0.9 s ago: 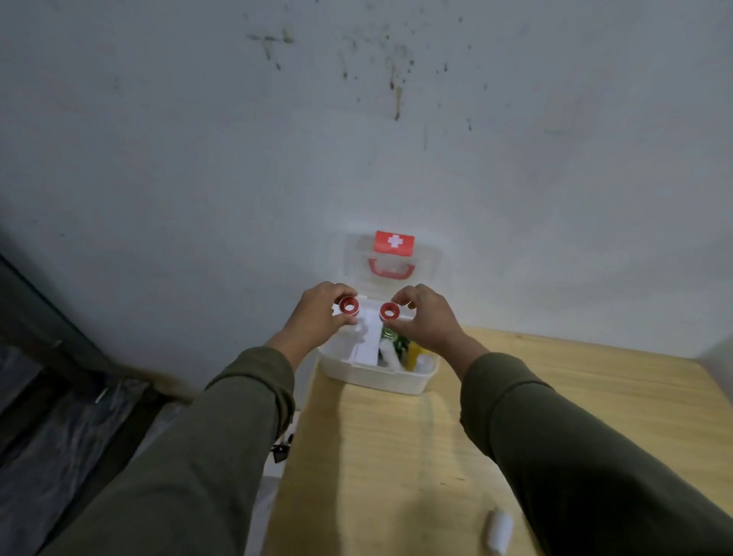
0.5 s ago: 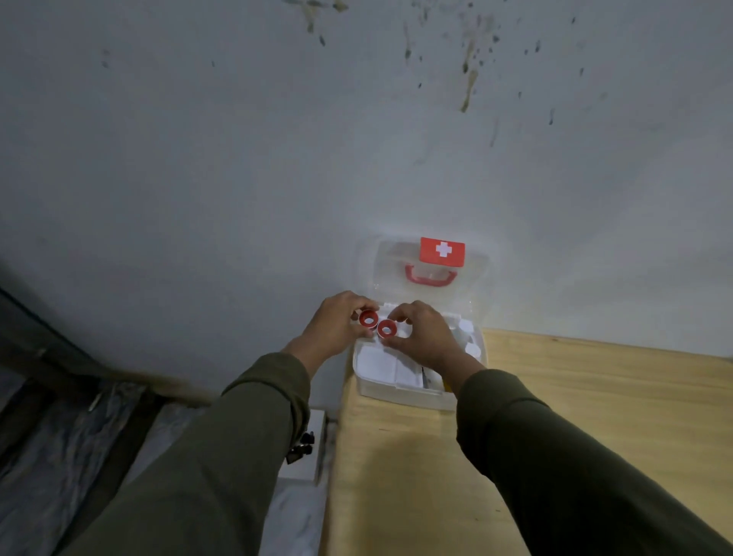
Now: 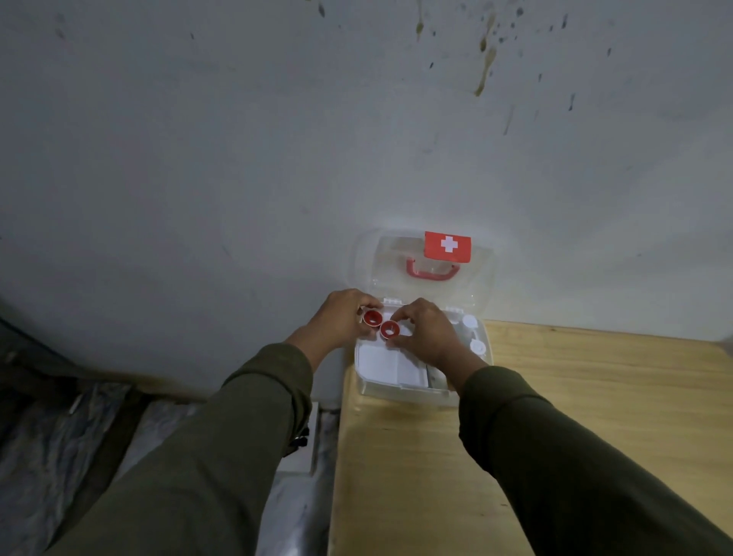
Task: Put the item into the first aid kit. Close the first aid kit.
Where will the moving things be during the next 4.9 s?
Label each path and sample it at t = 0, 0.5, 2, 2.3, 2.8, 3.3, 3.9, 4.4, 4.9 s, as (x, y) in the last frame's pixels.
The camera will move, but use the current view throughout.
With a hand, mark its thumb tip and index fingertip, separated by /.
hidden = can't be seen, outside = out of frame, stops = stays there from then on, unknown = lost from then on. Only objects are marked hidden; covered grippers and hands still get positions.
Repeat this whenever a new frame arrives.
short white bandage roll: (567, 552) (567, 552) (523, 459) (428, 371) (374, 355) (373, 362) (378, 363) (378, 363) hidden
long white bandage roll: hidden hidden (594, 477) (503, 373) (417, 347) (410, 346) (413, 348) (413, 348) hidden
clear first aid kit lid with red handle and latch: (433, 267) (433, 267) (433, 267) (433, 267) (433, 267) (433, 267) (429, 264) (432, 287) (431, 347)
left hand: (376, 336)/(379, 304) (394, 326)/(393, 297) (536, 493)/(527, 432) (440, 401)/(432, 348) (382, 378)/(378, 331) (386, 375)/(381, 334) (424, 288)/(401, 216) (427, 323)/(404, 256) (424, 412)/(406, 344)
right hand: (386, 340)/(393, 320) (428, 329)/(431, 305) (576, 476)/(571, 424) (486, 371)/(493, 329) (398, 340)/(416, 306) (399, 333)/(418, 304) (434, 267)/(468, 222) (454, 302)/(474, 262) (446, 404)/(456, 358)

